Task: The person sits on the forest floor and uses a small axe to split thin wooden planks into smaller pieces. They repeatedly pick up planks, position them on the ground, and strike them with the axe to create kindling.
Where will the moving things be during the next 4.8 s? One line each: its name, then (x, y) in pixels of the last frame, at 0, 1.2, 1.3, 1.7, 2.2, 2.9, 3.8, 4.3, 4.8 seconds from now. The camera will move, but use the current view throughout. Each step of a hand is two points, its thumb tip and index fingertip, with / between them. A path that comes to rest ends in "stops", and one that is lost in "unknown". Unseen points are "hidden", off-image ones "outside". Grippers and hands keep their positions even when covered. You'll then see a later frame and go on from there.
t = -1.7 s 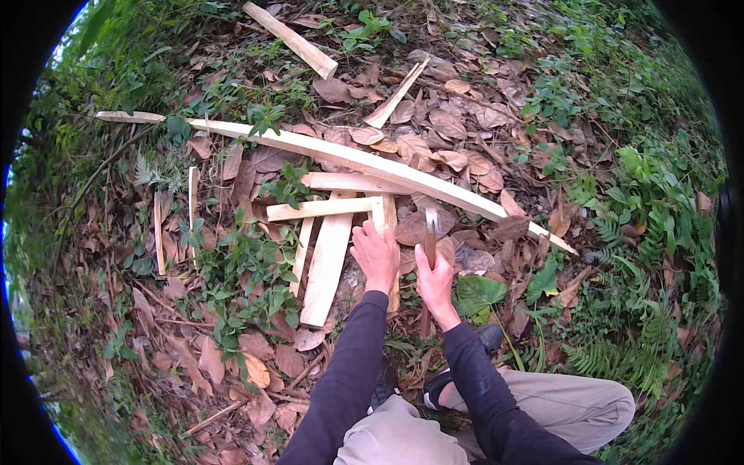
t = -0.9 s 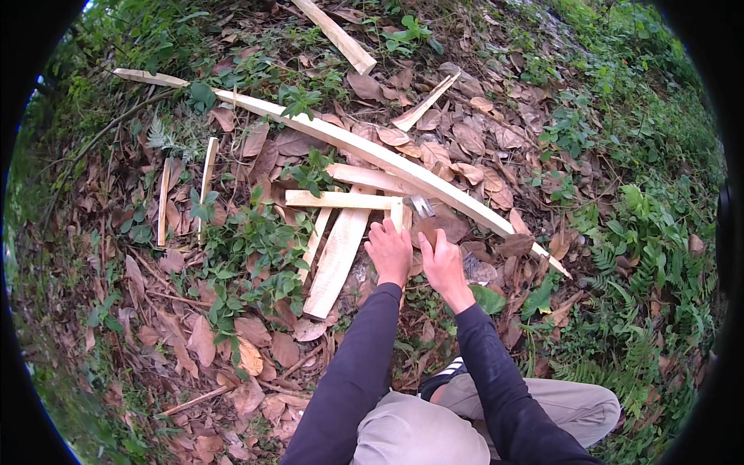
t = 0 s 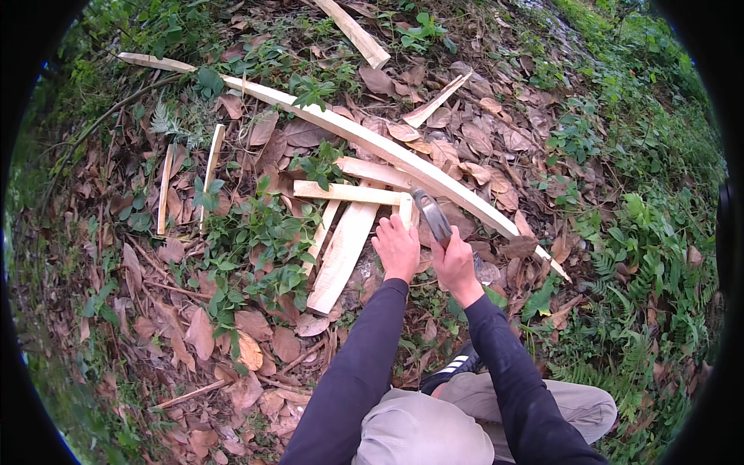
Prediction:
L-shaped piece of two joined wooden slats: (385, 198) (388, 199) (394, 200) (395, 200) (392, 198) (400, 198) (397, 197) stops
right hand: (431, 240)/(439, 235) (437, 239)/(448, 229) (433, 239)/(443, 233) (433, 236)/(443, 232) (430, 235)/(441, 231) (445, 238)/(455, 231) (442, 231)/(451, 228) (434, 228)/(445, 227) (431, 229)/(441, 225)

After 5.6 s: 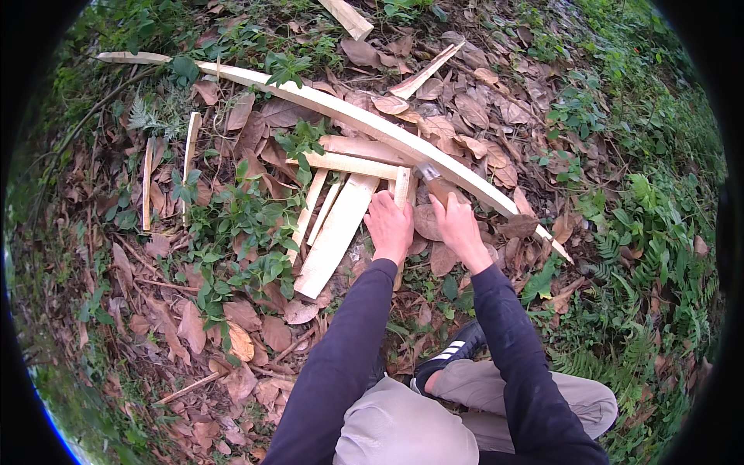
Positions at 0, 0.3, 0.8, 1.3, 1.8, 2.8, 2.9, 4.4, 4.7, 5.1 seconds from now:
claw hammer with wooden handle: (444, 198) (471, 209) (450, 200) (439, 199) (435, 188) (491, 279) (483, 274) (473, 255) stops
L-shaped piece of two joined wooden slats: (384, 171) (388, 170) (389, 170) (390, 170) (382, 172) (370, 181) (370, 179) (373, 230) (363, 243) (358, 246)
thick wooden block: (412, 198) (412, 198) (412, 198) (412, 198) (412, 198) (412, 198) (412, 198) (417, 264) (431, 259) (421, 269)
right hand: (435, 200)/(449, 202) (447, 206)/(455, 197) (432, 197)/(443, 196) (427, 194)/(440, 197) (428, 192)/(444, 195) (486, 288)/(502, 279) (469, 277)/(485, 266) (425, 197)/(394, 188) (435, 202)/(405, 186) (423, 250)/(382, 250)

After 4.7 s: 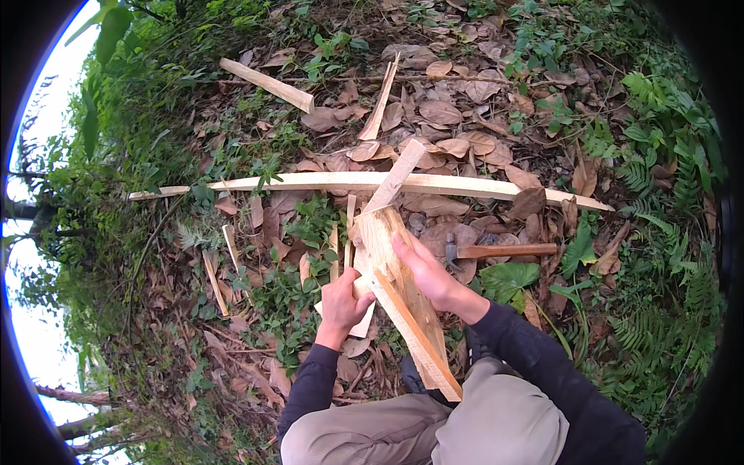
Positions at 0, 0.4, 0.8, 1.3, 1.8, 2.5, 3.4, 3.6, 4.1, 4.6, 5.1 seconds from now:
claw hammer with wooden handle: (494, 250) (494, 250) (494, 250) (494, 250) (494, 250) (494, 250) (494, 250) (494, 250) (494, 250) (494, 248) (479, 254)
L-shaped piece of two joined wooden slats: (372, 281) (367, 286) (364, 292) (348, 309) (371, 331) (394, 352) (295, 367) (313, 334) (301, 301) (327, 307) (361, 250)
thick wooden block: (405, 285) (404, 294) (408, 303) (368, 292) (399, 302) (428, 322) (549, 277) (454, 246) (473, 168) (468, 109) (468, 109)
left hand: (384, 292)/(358, 281) (370, 297)/(342, 287) (365, 303)/(333, 289) (367, 351)/(352, 290) (392, 342)/(366, 309) (408, 363)/(380, 333) (305, 374)/(301, 351) (320, 351)/(321, 318) (302, 300)/(315, 295) (326, 301)/(339, 289) (350, 241)/(377, 259)
right hand: (397, 235)/(380, 226) (406, 277)/(383, 284) (409, 281)/(387, 291) (392, 334)/(381, 292) (393, 362)/(373, 298) (412, 365)/(398, 312) (498, 309)/(505, 242) (433, 259)/(428, 220) (443, 157)/(445, 120) (475, 251)/(484, 237) (468, 266)/(477, 256)

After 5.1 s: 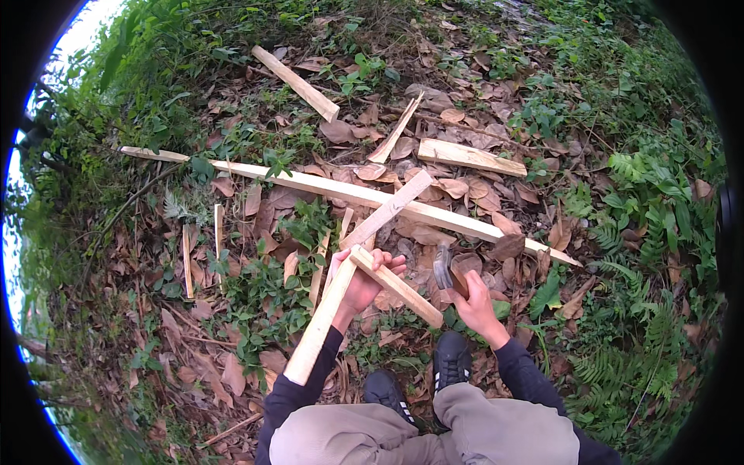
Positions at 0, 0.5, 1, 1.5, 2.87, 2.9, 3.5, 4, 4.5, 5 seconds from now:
claw hammer with wooden handle: (458, 285) (423, 291) (438, 298) (426, 289) (423, 271) (418, 272) (420, 275) (423, 272) (425, 268) (419, 277)
L-shaped piece of two joined wooden slats: (357, 258) (372, 257) (377, 256) (371, 268) (377, 265) stops
left hand: (347, 248)/(370, 269) (362, 288)/(364, 283) (353, 264)/(357, 253) (345, 278)/(347, 268) (407, 290)/(388, 289) stops
right hand: (447, 294)/(456, 286) (400, 307)/(419, 306) (422, 296)/(430, 307) (415, 289)/(423, 288) (413, 274)/(421, 271) (411, 273)/(420, 270) (411, 277)/(419, 270) (410, 276)/(419, 272) (416, 274)/(426, 269) (413, 282)/(421, 274)

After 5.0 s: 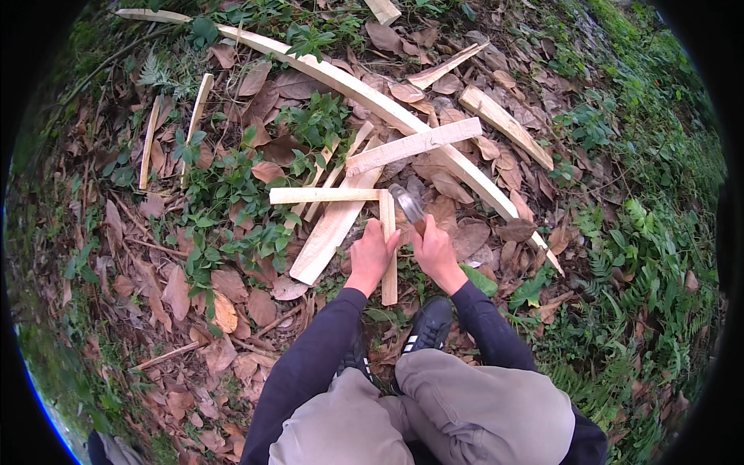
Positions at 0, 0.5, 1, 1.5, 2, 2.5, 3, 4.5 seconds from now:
claw hammer with wooden handle: (420, 226) (416, 212) (426, 228) (463, 238) (458, 239) (446, 227) (401, 230) (387, 225)
L-shaped piece of two joined wooden slats: (373, 194) (371, 196) (374, 195) (378, 192) (399, 234) (403, 248) (352, 221) (327, 204)
left hand: (398, 233)/(378, 227) (396, 234)/(376, 228) (397, 233)/(377, 227) (396, 238)/(379, 226) (399, 266)/(390, 247) (398, 282)/(385, 272) (354, 268)/(342, 262) (337, 224)/(324, 247)
right hand: (412, 229)/(422, 223) (408, 215)/(418, 216) (417, 224)/(427, 218) (454, 238)/(455, 239) (426, 239)/(434, 239) (416, 236)/(430, 237) (378, 225)/(386, 229) (380, 237)/(389, 230)

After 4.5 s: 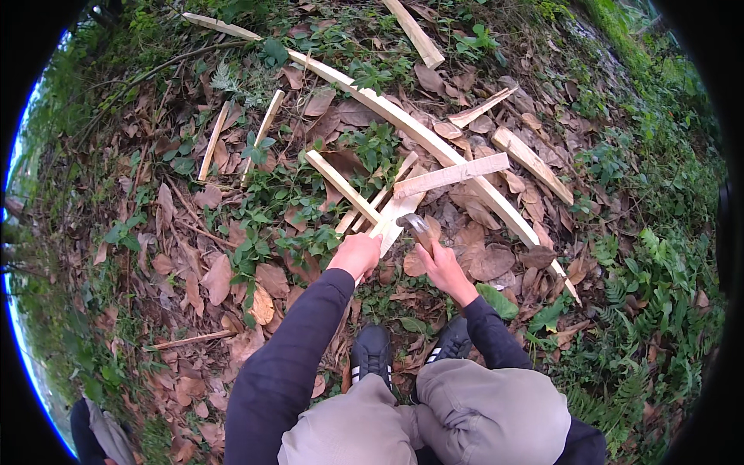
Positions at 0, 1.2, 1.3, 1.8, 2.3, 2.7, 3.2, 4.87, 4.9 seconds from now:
claw hammer with wooden handle: (427, 243) (420, 246) (426, 251) (430, 237) (436, 247) (431, 251) (432, 254) (424, 262) (421, 263)
left hand: (382, 238)/(367, 259) (375, 238)/(361, 265) (379, 237)/(365, 264) (380, 239)/(364, 261) (374, 240)/(356, 260) (365, 248)/(350, 264) (353, 242)/(346, 240) stops
right hand: (419, 252)/(428, 248) (414, 249)/(421, 240) (417, 248)/(424, 241) (419, 235)/(427, 227) (429, 225)/(426, 238) (427, 230)/(422, 243) (426, 240)/(426, 251) (423, 240)/(423, 253) (416, 243)/(418, 255)

